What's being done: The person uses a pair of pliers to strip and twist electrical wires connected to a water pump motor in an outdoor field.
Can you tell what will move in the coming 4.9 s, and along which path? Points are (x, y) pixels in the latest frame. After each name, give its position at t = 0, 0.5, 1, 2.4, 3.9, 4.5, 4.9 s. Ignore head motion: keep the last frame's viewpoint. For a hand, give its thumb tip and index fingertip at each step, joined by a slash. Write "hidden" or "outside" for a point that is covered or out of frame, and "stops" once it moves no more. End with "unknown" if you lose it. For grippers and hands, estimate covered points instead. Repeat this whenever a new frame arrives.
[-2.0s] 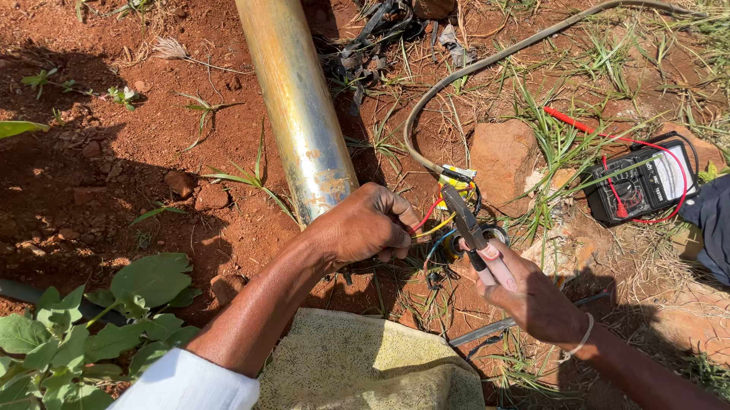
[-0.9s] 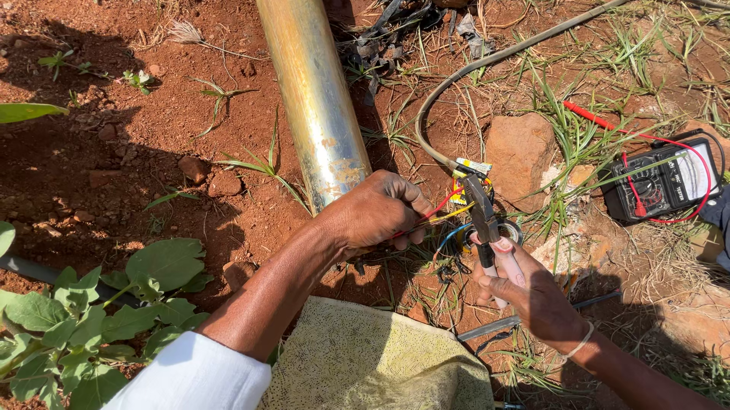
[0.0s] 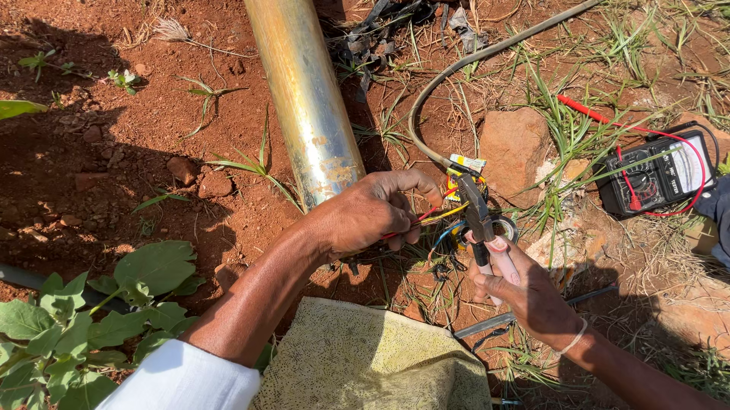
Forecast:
red and yellow motor wires: (433, 214) (436, 218) (437, 222) (435, 214) (428, 215) (413, 227) (435, 217)
left hand: (410, 227)/(438, 208) (417, 236)/(457, 211) (409, 240)/(458, 215) (409, 234)/(419, 231) (402, 222)/(417, 231) (389, 209)/(413, 211) (410, 246)/(424, 226)
right hand: (483, 279)/(474, 240) (483, 287)/(467, 245) (494, 299)/(456, 247) (489, 282)/(474, 243) (484, 276)/(475, 241) (484, 275)/(473, 242) (487, 274)/(480, 240)

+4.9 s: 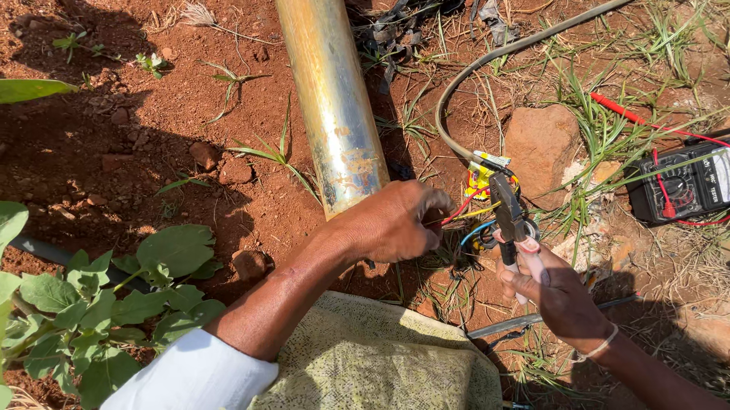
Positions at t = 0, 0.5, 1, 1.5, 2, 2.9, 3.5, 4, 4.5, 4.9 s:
pink-handled pliers: (514, 229) (507, 229) (505, 227) (499, 236) (500, 236) (500, 229) (503, 229) (505, 230) (511, 232) (511, 233)
left hand: (433, 241)/(447, 222) (432, 236)/(435, 238) (452, 218)/(465, 216) (446, 229)/(475, 217) (442, 231)/(471, 225) (434, 231)/(481, 206) (437, 233)/(485, 206) (442, 230)/(477, 209) (437, 223)/(462, 212) (444, 228)/(448, 218)
right hand: (507, 273)/(501, 238) (503, 276)/(498, 243) (502, 274)/(489, 238) (520, 304)/(468, 255) (509, 295)/(477, 254) (499, 284)/(480, 248) (501, 285)/(482, 252) (504, 277)/(493, 239) (501, 272)/(496, 239) (501, 271)/(496, 241)

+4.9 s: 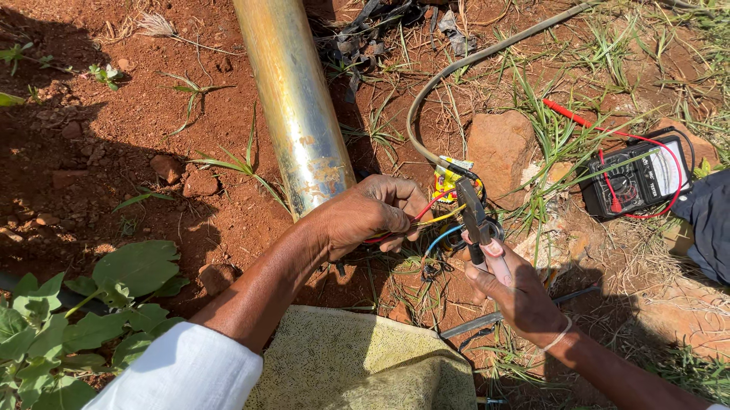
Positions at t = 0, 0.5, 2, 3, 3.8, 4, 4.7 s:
pink-handled pliers: (479, 232) (482, 235) (525, 251) (525, 258) (501, 241) (502, 234) (494, 232)
red and yellow motor wires: (427, 215) (428, 216) (460, 195) (469, 207) (467, 218) (457, 212) (460, 217)
left hand: (413, 231)/(417, 221) (413, 231)/(421, 224) (456, 204)/(443, 225) (461, 217)/(457, 236) (451, 219)/(450, 242) (431, 224)/(464, 220) (427, 234)/(469, 222)
right hand: (470, 270)/(465, 241) (472, 270)/(463, 254) (538, 305)/(511, 288) (554, 320)/(517, 290) (533, 290)/(505, 263) (530, 285)/(505, 252) (534, 288)/(495, 251)

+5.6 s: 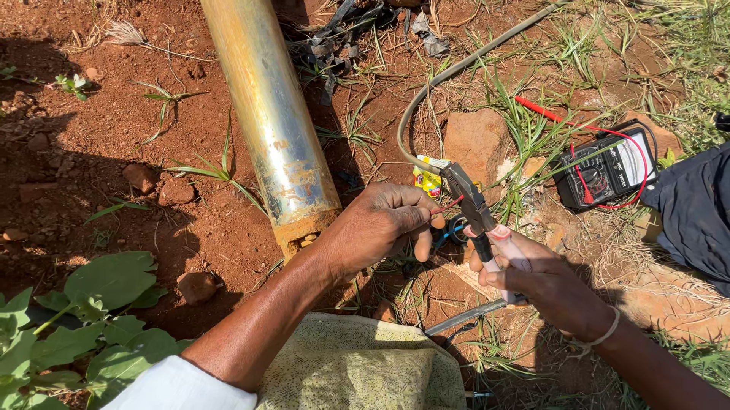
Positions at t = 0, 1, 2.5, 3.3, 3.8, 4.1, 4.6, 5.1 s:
pink-handled pliers: (481, 222) (481, 233) (527, 207) (518, 255) (475, 263) (468, 249) (440, 250) (427, 248)
red and yellow motor wires: (445, 207) (444, 218) (443, 209) (404, 228) (381, 210) stops
grey power cable: (465, 61) (465, 61) (469, 60) (430, 73) stops
left hand: (425, 212)/(435, 229) (415, 229)/(450, 214) (414, 222)/(457, 205) (356, 241)/(368, 235) (367, 240)/(357, 239) (368, 232)/(365, 235) (369, 232)/(374, 237) (372, 225)/(377, 228)
right hand: (499, 274)/(484, 238) (506, 284)/(488, 246) (516, 246)/(514, 215) (545, 309)/(496, 280) (494, 318)/(470, 285) (476, 293)/(474, 266) (444, 288)/(442, 249) (422, 295)/(425, 270)

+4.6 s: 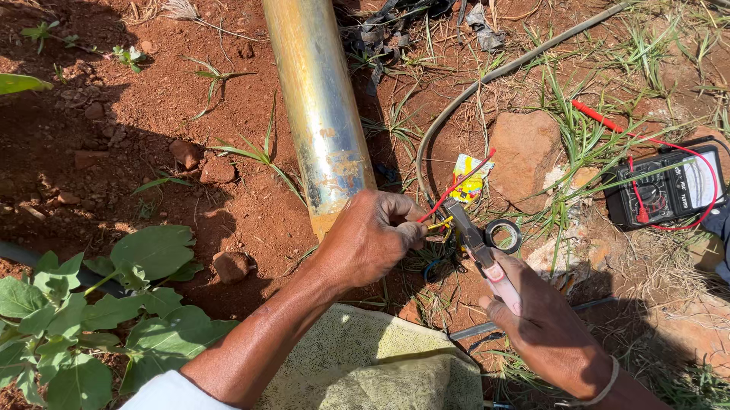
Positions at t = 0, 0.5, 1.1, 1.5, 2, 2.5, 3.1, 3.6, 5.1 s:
pink-handled pliers: (484, 257) (468, 254) (464, 255) (468, 248) (470, 247) (463, 242) (457, 244) (449, 237) (512, 288)
red and yellow motor wires: (435, 214) (432, 212) (432, 215) (430, 215) (430, 213) (428, 197) (416, 187) (419, 183) (437, 209)
left hand: (415, 231)/(419, 236) (420, 225)/(423, 228) (426, 228)/(428, 228) (418, 231)/(421, 226) (417, 229)/(424, 228) (439, 214)/(433, 219) (436, 208)/(438, 220) (434, 206)/(437, 211) (412, 232)/(424, 215)
right hand: (484, 297)/(485, 257) (460, 302)/(463, 276) (459, 314)/(451, 282) (464, 293)/(466, 264) (459, 287)/(459, 263) (454, 285)/(454, 255) (447, 281)/(446, 249) (430, 207)/(416, 195) (500, 283)/(492, 283)

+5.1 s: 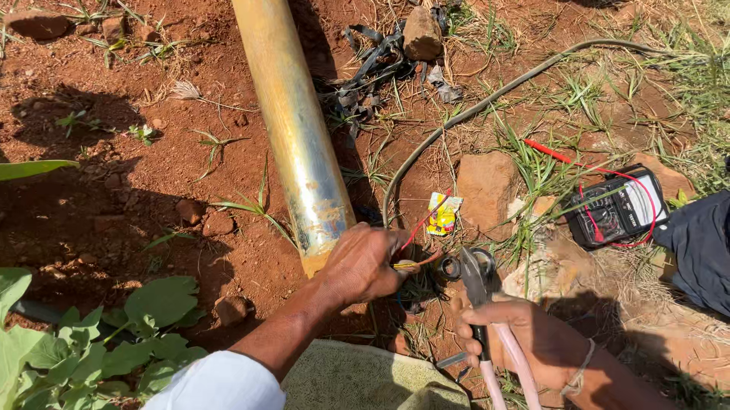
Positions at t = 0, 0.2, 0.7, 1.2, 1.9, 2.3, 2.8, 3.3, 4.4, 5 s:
pink-handled pliers: (485, 313) (477, 279) (472, 261) (468, 253) (458, 257) (461, 258) (454, 259) (452, 260) (456, 305) (508, 295)
red and yellow motor wires: (413, 247) (414, 241) (440, 230) (428, 235) (426, 235) (427, 235) (432, 228) (428, 227) (424, 270) (416, 295)
left hand: (392, 270)/(402, 253) (424, 267)/(416, 241) (434, 235)/(435, 244) (420, 240)/(428, 246) (416, 239)/(432, 236) (422, 246)/(431, 223) (430, 228)/(432, 232) (427, 230)/(421, 239) (413, 267)/(402, 249) (418, 278)/(408, 264)
right hand: (473, 310)/(468, 311) (475, 318)/(463, 299) (469, 313)/(452, 263) (466, 300)/(457, 270) (453, 299)/(458, 277) (449, 297)/(453, 271) (446, 300)/(449, 277) (440, 299)/(448, 278) (428, 286)/(433, 285) (409, 358)/(422, 344)

